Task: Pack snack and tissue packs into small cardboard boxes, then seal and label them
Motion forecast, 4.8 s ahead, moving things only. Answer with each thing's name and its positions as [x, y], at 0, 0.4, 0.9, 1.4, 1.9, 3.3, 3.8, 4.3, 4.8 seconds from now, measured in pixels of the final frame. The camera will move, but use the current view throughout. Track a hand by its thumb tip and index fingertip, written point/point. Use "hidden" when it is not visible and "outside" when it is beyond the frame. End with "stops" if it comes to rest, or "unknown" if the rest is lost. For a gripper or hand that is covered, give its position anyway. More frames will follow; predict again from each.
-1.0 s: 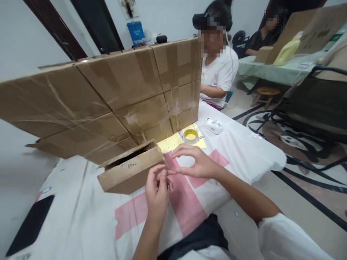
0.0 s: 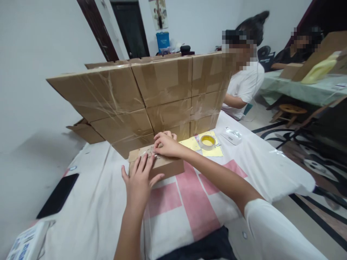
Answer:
small cardboard box with handwriting: [157, 161] [158, 162] [160, 160] [227, 149] [230, 108] hidden hidden hidden [226, 113]
small cardboard box: hidden hidden hidden hidden hidden [89, 124] [86, 124] [32, 130] [105, 173]
green and white milk carton: hidden hidden hidden hidden hidden [101, 116] [103, 122] [73, 133] [136, 185]
left hand: [159, 169]/[153, 154] [158, 168]/[156, 158] [151, 171]/[148, 163] [149, 174]/[149, 175] [167, 175]/[164, 182] [98, 137]/[75, 138] [98, 136]/[73, 132] [58, 148]/[6, 149] [110, 208]/[81, 200]
right hand: [152, 151]/[154, 152] [158, 145]/[159, 139] [179, 180]/[177, 145] [237, 167]/[255, 140] [227, 113]/[241, 101] [96, 136]/[103, 130] [98, 132]/[104, 127] [70, 139]/[78, 136] [138, 197]/[146, 176]

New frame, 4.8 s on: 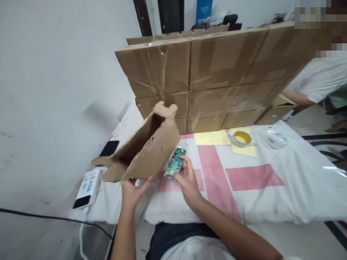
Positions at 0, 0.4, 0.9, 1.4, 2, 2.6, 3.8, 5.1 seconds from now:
white tape dispenser: [273, 139] [273, 139] [273, 139] [273, 139] [273, 139] [273, 139] [273, 139] [268, 144]
small cardboard box: [145, 147] [180, 147] [197, 161] [178, 153] [195, 161] [200, 168] [204, 158] [194, 153]
green and white milk carton: [175, 163] [253, 173] [272, 118] [196, 144] [193, 145] [188, 164] [213, 160] hidden
left hand: [149, 175]/[127, 163] [175, 167]/[166, 153] [168, 166]/[167, 155] [185, 164]/[185, 164] [185, 181]/[189, 185] [186, 183]/[189, 189] unknown
right hand: [173, 173]/[179, 157] [266, 180]/[245, 172] [289, 124]/[250, 123] [206, 158]/[194, 140] [200, 156]/[191, 137] [198, 164]/[189, 160] [249, 155]/[232, 142] [271, 155]/[274, 140]

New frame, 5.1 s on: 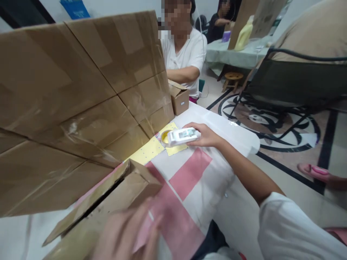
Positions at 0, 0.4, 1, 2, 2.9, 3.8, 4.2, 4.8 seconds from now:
white tape dispenser: [183, 135] [186, 168] [195, 163] [192, 121] [190, 123] stops
small cardboard box: [108, 209] [108, 209] [108, 209] [108, 209] [108, 209] [103, 205] [104, 204] [103, 202]
left hand: [147, 210]/[146, 197] [177, 175]/[175, 175] [173, 184]/[171, 195] [150, 217]/[151, 227] [85, 252]/[77, 241] [103, 227]/[96, 205] [101, 226]/[101, 208] [105, 224]/[102, 211]
right hand: [187, 145]/[183, 130] [190, 173]/[180, 165] [200, 169]/[190, 156] [190, 127]/[194, 119] [93, 221]/[93, 230] [91, 196]/[97, 198] [93, 193]/[100, 187] [163, 144]/[166, 145]

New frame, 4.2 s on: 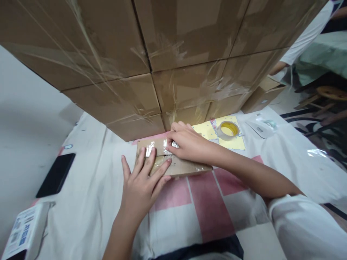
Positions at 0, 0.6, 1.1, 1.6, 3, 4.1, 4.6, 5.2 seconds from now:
small cardboard box: [172, 157] [173, 156] [165, 179] [168, 176] [160, 171] [154, 172] [157, 179] [156, 181]
small blue-edged label sticker: hidden hidden [169, 143] [169, 143] [204, 162] [197, 163] [193, 190] [193, 193]
left hand: [167, 173]/[171, 159] [171, 173]/[174, 162] [162, 195]/[173, 190] [171, 193]/[176, 193] [162, 198]/[169, 186] [162, 205]/[158, 195] [195, 205]/[179, 193] [193, 192]/[176, 187]
right hand: [167, 144]/[171, 142] [229, 134]/[230, 137] [230, 128]/[228, 132] [176, 141]/[173, 139] [204, 158]/[209, 168] [197, 160]/[200, 162] [192, 185]/[190, 168] [192, 189]/[189, 168]

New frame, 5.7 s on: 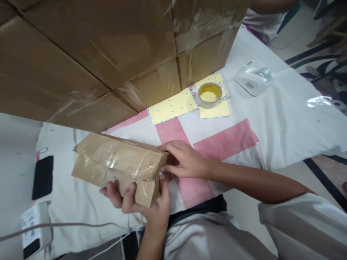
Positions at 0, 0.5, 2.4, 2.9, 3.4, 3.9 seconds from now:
small cardboard box: [119, 168] [123, 169] [255, 18] stops
yellow snack box: hidden hidden hidden hidden [52, 92] [51, 77]
left hand: [162, 176]/[134, 183] [164, 183]/[131, 185] [153, 176]/[156, 177] outside [37, 105]/[40, 106] [39, 113]/[45, 110]
right hand: [160, 171]/[158, 153] [170, 185]/[157, 143] [209, 64]/[207, 69] [54, 147]/[55, 147] [57, 112]/[58, 92] [57, 104]/[64, 84]

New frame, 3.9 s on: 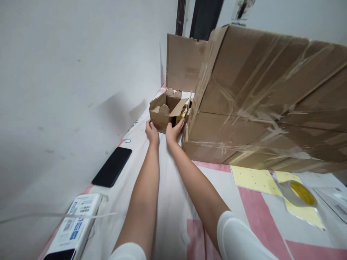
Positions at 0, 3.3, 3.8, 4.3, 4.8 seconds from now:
small cardboard box: [165, 112] hidden hidden [278, 258] outside
yellow snack box: [185, 112] outside [250, 225] [287, 243] [287, 243]

